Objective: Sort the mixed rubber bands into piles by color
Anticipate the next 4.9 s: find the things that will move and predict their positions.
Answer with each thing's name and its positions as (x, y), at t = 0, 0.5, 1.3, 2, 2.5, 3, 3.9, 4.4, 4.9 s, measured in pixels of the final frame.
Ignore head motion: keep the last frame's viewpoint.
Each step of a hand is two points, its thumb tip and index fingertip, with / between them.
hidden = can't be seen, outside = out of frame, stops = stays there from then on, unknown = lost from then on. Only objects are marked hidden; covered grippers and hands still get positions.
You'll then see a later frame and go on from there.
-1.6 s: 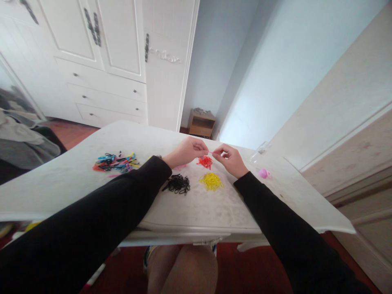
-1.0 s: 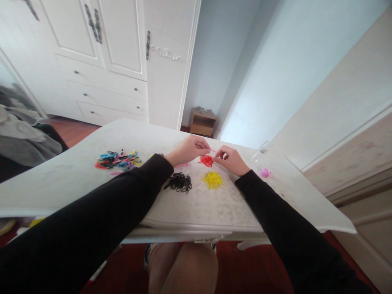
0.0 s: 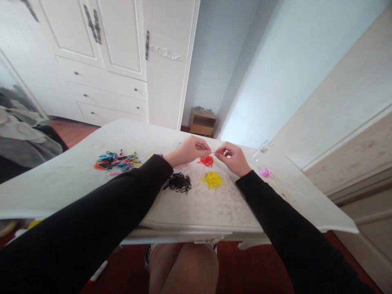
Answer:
red rubber band: (213, 153) (213, 151) (214, 161) (213, 159) (214, 160) (211, 155) (213, 161) hidden hidden
left hand: (211, 154)/(210, 155) (207, 152)/(207, 154) (204, 145)/(202, 147) (204, 144)/(203, 147) (205, 145)/(204, 148) (209, 159)/(210, 159) (186, 153)/(185, 157) (178, 129)/(178, 131) (150, 162)/(153, 160)
right hand: (215, 153)/(217, 155) (216, 151)/(220, 153) (215, 160)/(217, 161) (215, 160)/(216, 160) (216, 160)/(217, 161) (211, 158)/(213, 159) (217, 162)/(215, 160) (218, 160)/(216, 158) (219, 160)/(217, 159)

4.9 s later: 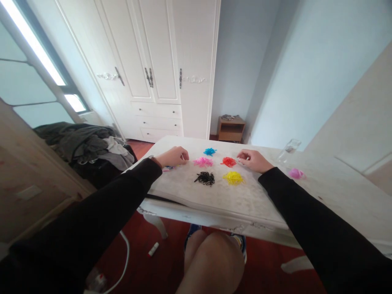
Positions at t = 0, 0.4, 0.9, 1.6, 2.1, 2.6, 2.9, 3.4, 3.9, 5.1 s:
yellow rubber band: hidden hidden (230, 154) (232, 154) (232, 154) (241, 150) (236, 153) (232, 155) stops
left hand: (185, 163)/(187, 163) (188, 159)/(193, 158) (230, 156)/(229, 150) (228, 157)/(227, 154) (227, 154)/(228, 156) (222, 149)/(222, 151) (224, 151)/(224, 153) (227, 156)/(228, 156) (227, 156)/(228, 156) (225, 154)/(225, 155)
right hand: (239, 161)/(238, 160) (239, 161)/(238, 160) (234, 156)/(233, 154) (234, 154)/(236, 155) (233, 155)/(235, 156) (243, 149)/(245, 149) (238, 153)/(240, 154) (234, 155)/(236, 155) stops

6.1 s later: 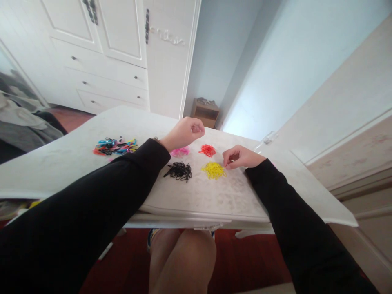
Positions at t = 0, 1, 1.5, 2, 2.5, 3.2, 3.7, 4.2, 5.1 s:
small bunch of multicolored rubber bands: hidden hidden hidden hidden hidden (135, 134) (189, 136) (198, 138) (200, 145)
left hand: (203, 134)/(203, 136) (163, 127)/(163, 129) (135, 143)/(133, 145) (132, 136)/(132, 138) (129, 144)/(133, 138) (145, 138)/(140, 127) (191, 139)/(189, 132) (202, 141)/(204, 132) (203, 148)/(203, 140)
right hand: (225, 170)/(226, 168) (223, 149)/(225, 153) (221, 150)/(225, 154) (221, 151)/(224, 155) (220, 152)/(224, 155) (220, 151)/(223, 155) (222, 147)/(225, 152) (213, 140)/(215, 142) (202, 147)/(203, 149)

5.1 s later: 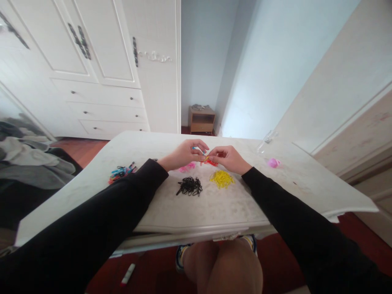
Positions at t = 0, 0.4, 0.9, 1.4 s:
right hand: (207, 159)/(207, 160) (212, 154)/(213, 155) (210, 156)/(211, 156) (211, 152)/(215, 154)

